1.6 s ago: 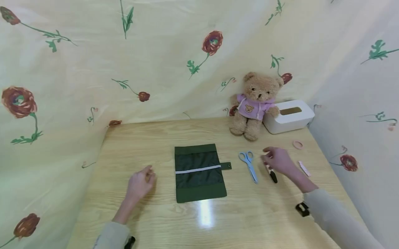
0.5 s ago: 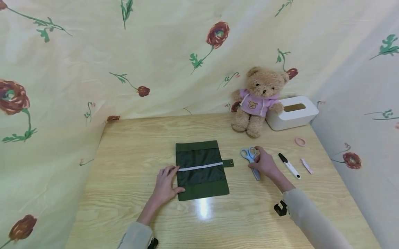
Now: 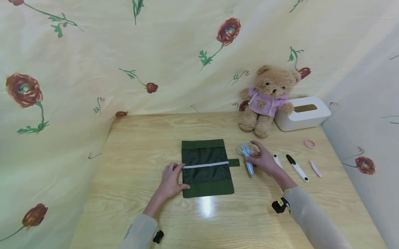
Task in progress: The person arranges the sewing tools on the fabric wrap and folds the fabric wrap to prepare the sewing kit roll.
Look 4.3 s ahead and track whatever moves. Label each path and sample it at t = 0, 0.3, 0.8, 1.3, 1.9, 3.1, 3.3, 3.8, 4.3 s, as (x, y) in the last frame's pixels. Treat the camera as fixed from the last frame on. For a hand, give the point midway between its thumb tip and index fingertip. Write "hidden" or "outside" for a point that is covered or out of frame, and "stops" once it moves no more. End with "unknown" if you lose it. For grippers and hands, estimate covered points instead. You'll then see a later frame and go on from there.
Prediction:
light blue scissors: (247, 158) (229, 152) (197, 147) (186, 149) (188, 155) (189, 162) stops
right hand: (254, 149) (236, 144) (204, 138) (193, 141) (194, 147) (195, 154) (196, 155) (198, 154) (209, 149)

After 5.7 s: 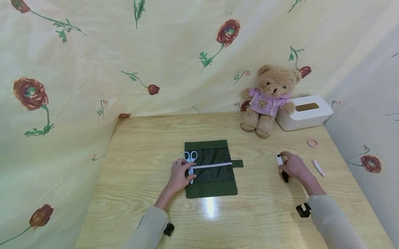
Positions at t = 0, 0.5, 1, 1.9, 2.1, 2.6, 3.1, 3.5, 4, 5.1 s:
white thread snips with black cap: (282, 167) (281, 168) (280, 168) (218, 152) (210, 150) (201, 152) (200, 155) (201, 158) (201, 163) (201, 166)
right hand: (287, 160) (285, 161) (283, 160) (224, 143) (216, 141) (206, 143) (206, 147) (206, 149) (207, 154) (214, 153)

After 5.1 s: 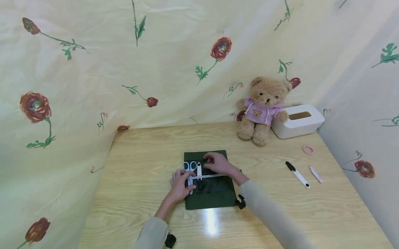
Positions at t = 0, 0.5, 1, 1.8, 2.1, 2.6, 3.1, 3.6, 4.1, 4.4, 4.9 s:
white thread snips with black cap: (297, 174) (297, 174) (297, 174) (295, 176) (295, 178) (294, 179) (273, 173) (241, 163) (218, 159) (211, 160) (207, 161)
left hand: (202, 181) (206, 176) (209, 176) stops
right hand: (212, 162) (277, 156) (300, 166) (296, 169) (296, 170) (296, 170) (276, 162) (246, 153) (224, 150) (217, 150) (213, 151)

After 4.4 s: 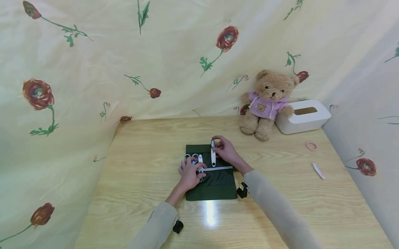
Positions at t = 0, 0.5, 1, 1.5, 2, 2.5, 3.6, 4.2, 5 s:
white thread snips with black cap: (213, 153) (209, 154) (209, 157) (209, 161) (209, 165) (209, 169) stops
right hand: (219, 143) (215, 144) (214, 147) (214, 150) (214, 156) (214, 159) (214, 161) (214, 161) (295, 155)

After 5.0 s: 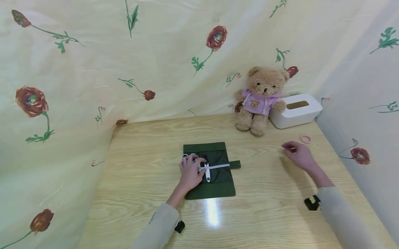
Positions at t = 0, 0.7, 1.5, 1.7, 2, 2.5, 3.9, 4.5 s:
small pink seam ripper: (313, 162) (312, 162) (312, 163) (311, 163) (310, 163) (310, 164) (247, 150) (222, 153)
right hand: (290, 148) (320, 156) (317, 159) (316, 159) (316, 160) (316, 162) (253, 147) (227, 149)

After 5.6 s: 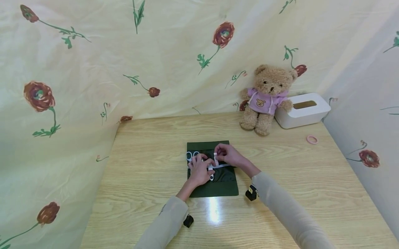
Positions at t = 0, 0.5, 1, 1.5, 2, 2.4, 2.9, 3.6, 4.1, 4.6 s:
left hand: (221, 169) (221, 169) (221, 169) (221, 169) (221, 169) (221, 169) (221, 169) (221, 169) (221, 167) (217, 151)
right hand: (222, 155) (221, 155) (220, 154) (220, 156) (222, 159) (223, 160) (223, 161) (223, 161) (226, 161) (228, 178)

